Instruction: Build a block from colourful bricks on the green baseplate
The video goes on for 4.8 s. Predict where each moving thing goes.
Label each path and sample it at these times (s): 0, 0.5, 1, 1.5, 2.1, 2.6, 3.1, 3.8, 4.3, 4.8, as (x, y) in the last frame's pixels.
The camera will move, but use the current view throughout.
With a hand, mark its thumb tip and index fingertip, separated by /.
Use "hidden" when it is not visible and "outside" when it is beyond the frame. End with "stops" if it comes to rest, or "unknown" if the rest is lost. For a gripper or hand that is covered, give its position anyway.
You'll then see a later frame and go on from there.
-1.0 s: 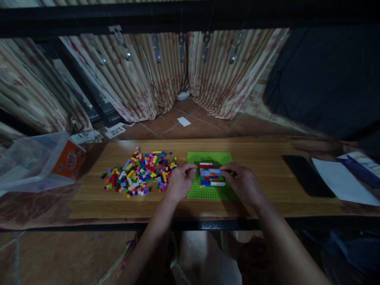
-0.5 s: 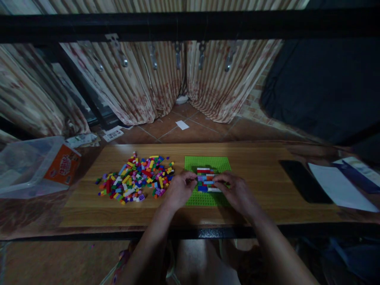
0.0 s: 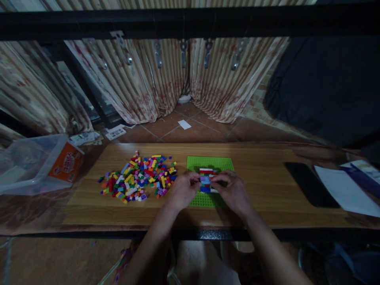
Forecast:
left hand: (200, 184)/(203, 179) (202, 183)/(205, 179) (202, 184)/(204, 179) (202, 176)/(201, 181) (203, 178)/(201, 181) (207, 186)/(208, 178) (211, 185)/(209, 180) (205, 180)/(201, 174) (173, 170)/(175, 165) (123, 170)/(125, 170)
right hand: (212, 182)/(210, 182) (211, 182)/(211, 183) (214, 179)/(214, 179) (215, 179)/(219, 177) (215, 178)/(218, 178) (218, 174)/(214, 175) (214, 176)/(211, 176) (215, 180)/(215, 177) (215, 177)/(214, 175) (214, 177)/(214, 175)

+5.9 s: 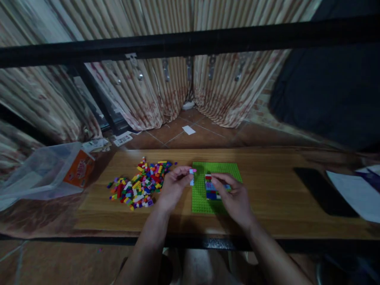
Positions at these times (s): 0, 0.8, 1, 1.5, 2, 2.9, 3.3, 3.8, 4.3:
long light blue brick: (192, 179) (164, 172) (148, 174) (174, 178) (213, 175) (229, 190) (229, 191) (224, 192) (224, 192)
left hand: (196, 176)/(194, 172) (167, 173)/(166, 167) (151, 173)/(148, 167) (173, 180)/(172, 177) (202, 182)/(202, 180) (209, 185)/(210, 185) (210, 185)/(211, 186) (218, 189)/(212, 182) (217, 191)/(211, 185)
right hand: (214, 181)/(210, 178) (187, 187)/(185, 186) (181, 193)/(177, 193) (182, 182)/(180, 176) (222, 179)/(218, 177) (237, 191)/(234, 190) (236, 192)/(234, 191) (231, 192)/(229, 191) (229, 193)/(229, 191)

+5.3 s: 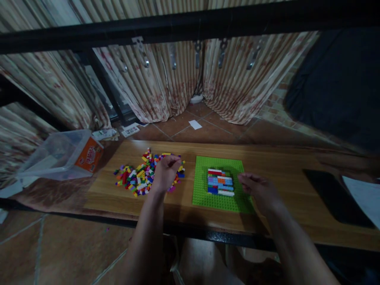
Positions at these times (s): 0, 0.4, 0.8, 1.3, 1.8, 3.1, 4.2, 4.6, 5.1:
left hand: (181, 162)/(182, 162) (151, 161)/(152, 158) (143, 167)/(147, 162) (155, 171)/(158, 167) (155, 172)/(157, 169) (207, 167)/(210, 165) (206, 173)/(210, 171) stops
right hand: (238, 177)/(240, 178) (234, 176)/(237, 176) (230, 176)/(232, 176) (229, 176)/(230, 177) (228, 176)/(229, 176) (230, 171)/(227, 169) (232, 174)/(229, 174) (235, 173)/(232, 173) (232, 174)/(230, 174)

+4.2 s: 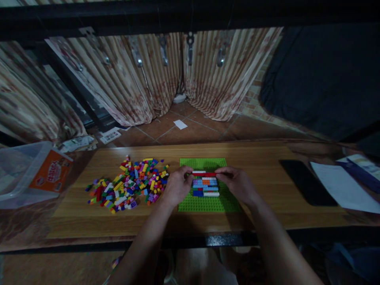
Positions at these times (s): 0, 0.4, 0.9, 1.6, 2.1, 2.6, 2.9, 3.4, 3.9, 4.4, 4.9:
long red brick: (210, 174) (213, 172) (210, 174) (210, 173) (212, 173) (211, 173) (211, 175) (210, 190) stops
left hand: (191, 176)/(195, 174) (191, 176)/(195, 174) (191, 176)/(195, 173) (190, 176)/(195, 174) (191, 176)/(195, 174) (192, 176)/(195, 174) (191, 176)/(195, 172) (203, 186)/(207, 188) (204, 189)/(207, 191) stops
right hand: (217, 175)/(214, 174) (219, 173)/(216, 173) (216, 175)/(214, 174) (217, 174)/(214, 174) (217, 173)/(215, 173) (217, 173)/(215, 174) (218, 177)/(217, 177) (217, 191)/(215, 191) (216, 191)/(216, 191) (219, 189)/(218, 189) (218, 189)/(218, 189)

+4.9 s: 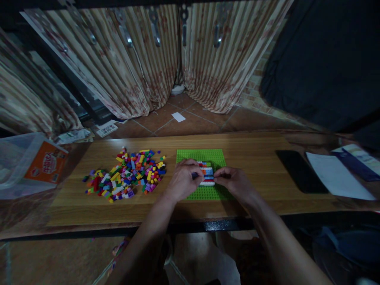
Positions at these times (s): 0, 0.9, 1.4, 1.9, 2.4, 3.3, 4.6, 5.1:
left hand: (202, 177)/(203, 180) (174, 156)/(175, 158) (155, 152)/(158, 153) (131, 164)/(135, 160) (142, 156)/(143, 147) (144, 163)/(151, 156) (170, 173)/(169, 168) (160, 174)/(161, 168)
right hand: (214, 179)/(213, 178) (220, 165)/(222, 167) (216, 163)/(217, 164) (214, 162)/(214, 163) (210, 164)/(210, 165) (210, 164)/(210, 165) (166, 167)/(168, 169) (160, 170)/(163, 172)

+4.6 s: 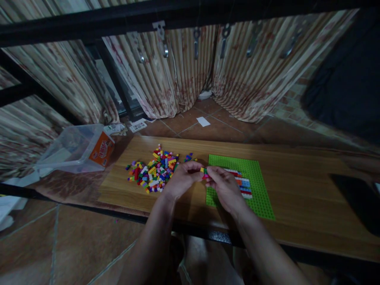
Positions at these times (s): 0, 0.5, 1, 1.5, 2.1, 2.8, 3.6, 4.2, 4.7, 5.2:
small yellow brick: (202, 170) (197, 170) (193, 169) (182, 163) (196, 168) (249, 186) (244, 185) (245, 182) (246, 184) (246, 185)
small magenta brick: (206, 178) (201, 180) (196, 181) hidden hidden hidden hidden hidden hidden hidden
left hand: (209, 175)/(206, 171) (201, 174)/(199, 169) (200, 171)/(195, 168) (187, 164)/(184, 162) (198, 167)/(194, 163) (224, 173)/(225, 170) (236, 179)/(231, 168) stops
right hand: (207, 169)/(206, 171) (201, 170)/(201, 173) (195, 173)/(196, 177) (196, 177)/(194, 176) (205, 173)/(201, 169) (253, 187)/(252, 186) (248, 186)/(245, 186) (249, 184)/(249, 183) stops

